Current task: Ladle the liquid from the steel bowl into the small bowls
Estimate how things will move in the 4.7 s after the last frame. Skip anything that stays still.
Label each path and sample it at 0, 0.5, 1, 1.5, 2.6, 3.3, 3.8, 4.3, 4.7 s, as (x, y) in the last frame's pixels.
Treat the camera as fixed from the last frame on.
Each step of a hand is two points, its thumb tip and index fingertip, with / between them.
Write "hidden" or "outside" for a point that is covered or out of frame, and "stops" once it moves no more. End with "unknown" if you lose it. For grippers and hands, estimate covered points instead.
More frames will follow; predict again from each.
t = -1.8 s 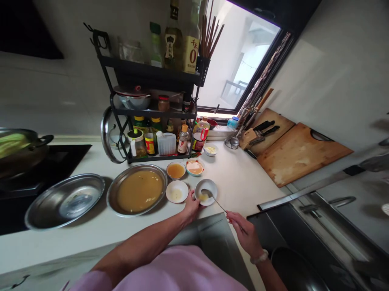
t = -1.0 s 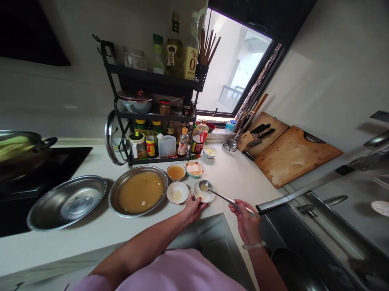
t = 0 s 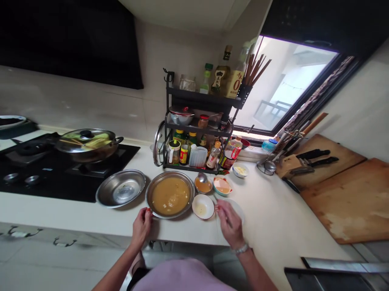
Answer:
long-handled steel ladle: (213, 196) (234, 197) (239, 196) (224, 191) (232, 196) (233, 193) (199, 198) (231, 195) (233, 194)
left hand: (149, 210)/(151, 211) (152, 211)/(151, 214) (153, 212)/(149, 204) (153, 210)/(152, 202) (154, 210)/(149, 200) stops
right hand: (220, 210)/(216, 205) (243, 198)/(243, 199) (249, 197)/(251, 199) (237, 192)/(237, 194) (238, 200)/(236, 200) (244, 195)/(245, 197) (209, 206)/(204, 204) (235, 198)/(233, 198) (240, 195)/(239, 196)

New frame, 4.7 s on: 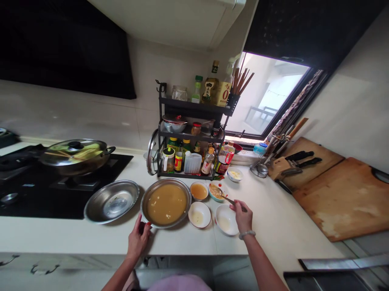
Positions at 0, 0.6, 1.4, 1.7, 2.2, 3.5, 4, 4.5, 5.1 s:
long-handled steel ladle: (229, 200) (234, 200) (197, 206) (226, 197) (231, 201) (222, 196) (231, 202) (229, 198) (198, 205)
right hand: (235, 200)/(235, 201) (244, 199)/(245, 202) (208, 218)/(203, 214) (231, 205)/(228, 203) (241, 201)/(241, 203) (227, 207)/(224, 204) (240, 201)/(241, 204) (239, 197)/(240, 200) (208, 218)/(202, 214)

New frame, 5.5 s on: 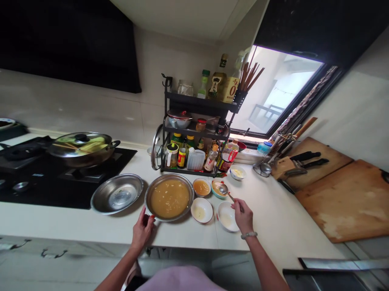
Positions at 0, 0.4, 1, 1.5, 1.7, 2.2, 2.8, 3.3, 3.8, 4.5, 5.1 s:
long-handled steel ladle: (230, 196) (233, 197) (229, 194) (205, 199) (226, 194) (233, 198) (222, 194) (212, 194) (229, 197) (231, 195) (206, 199)
right hand: (235, 200)/(233, 200) (242, 197)/(242, 199) (239, 195)/(240, 197) (213, 210)/(209, 207) (230, 202)/(229, 200) (243, 198)/(243, 201) (233, 194)/(232, 196) (220, 208)/(215, 204) (237, 197)/(237, 199) (241, 195)/(242, 198) (215, 212)/(210, 208)

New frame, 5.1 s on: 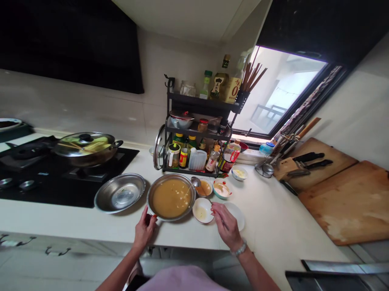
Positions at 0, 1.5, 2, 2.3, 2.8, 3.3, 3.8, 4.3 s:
long-handled steel ladle: (208, 200) (222, 195) (219, 194) (233, 196) (235, 197) (229, 194) (208, 199) (230, 197)
right hand: (217, 212)/(212, 208) (233, 196)/(232, 197) (225, 205)/(222, 202) (237, 198)/(236, 198) (244, 197)/(245, 200) (239, 196)/(239, 197) (217, 212)/(212, 208) (238, 198)/(237, 200)

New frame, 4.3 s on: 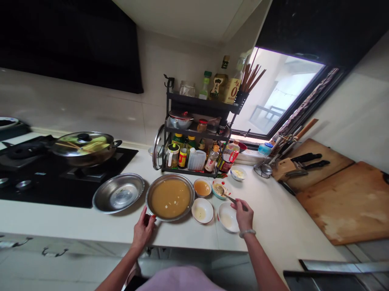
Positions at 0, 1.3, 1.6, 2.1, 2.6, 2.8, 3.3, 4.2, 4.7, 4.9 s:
long-handled steel ladle: (229, 197) (206, 199) (231, 194) (233, 197) (236, 197) (230, 195) (204, 201) (233, 198) (226, 195) (214, 196)
right hand: (237, 198)/(236, 200) (215, 211)/(211, 207) (234, 198)/(233, 198) (243, 199)/(244, 201) (245, 198)/(247, 201) (239, 196)/(240, 198) (213, 212)/(208, 209) (243, 198)/(245, 202) (236, 195)/(236, 197) (225, 198)/(223, 198)

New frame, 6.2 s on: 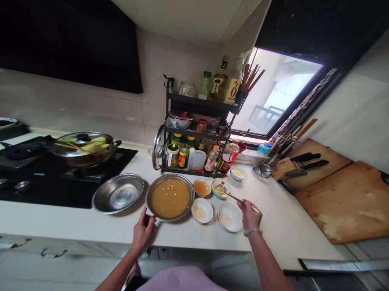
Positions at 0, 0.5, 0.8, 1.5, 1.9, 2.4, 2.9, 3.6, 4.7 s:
long-handled steel ladle: (234, 197) (233, 195) (215, 195) (232, 195) (231, 198) (232, 196) (201, 201) (227, 195) (214, 191)
left hand: (154, 215)/(148, 205) (154, 215)/(148, 205) (154, 215)/(149, 205) (154, 215)/(148, 205) (154, 215)/(148, 205) (154, 215)/(148, 205) (153, 215)/(148, 205) (153, 217)/(149, 207) (145, 213)/(143, 207)
right hand: (243, 199)/(245, 201) (242, 195)/(244, 198) (225, 197)/(223, 197) (235, 200)/(233, 200) (240, 198)/(241, 201) (241, 195)/(241, 198) (209, 206)/(205, 204) (230, 197)/(231, 199) (227, 191)/(226, 193)

